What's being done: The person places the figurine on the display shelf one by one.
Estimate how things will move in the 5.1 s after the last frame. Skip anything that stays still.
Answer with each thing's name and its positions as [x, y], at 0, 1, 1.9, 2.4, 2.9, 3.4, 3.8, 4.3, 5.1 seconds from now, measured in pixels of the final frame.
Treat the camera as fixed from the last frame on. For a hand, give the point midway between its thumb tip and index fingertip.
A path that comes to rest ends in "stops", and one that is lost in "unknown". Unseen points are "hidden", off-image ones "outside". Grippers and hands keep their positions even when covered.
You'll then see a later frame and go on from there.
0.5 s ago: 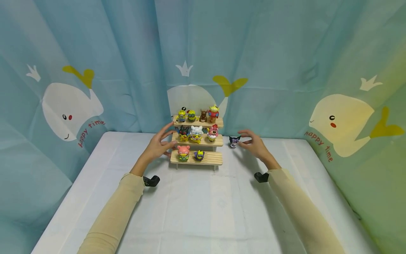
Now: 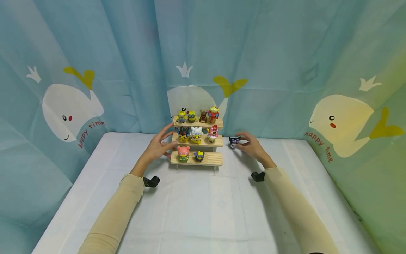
black and purple figurine: [234, 143] [234, 142] [244, 145] [249, 152] [242, 156] [226, 154] [217, 155] stops
right hand: [244, 140] [242, 142] [251, 145] [257, 153] [250, 156] [233, 155] [225, 154] [221, 155] [221, 154]

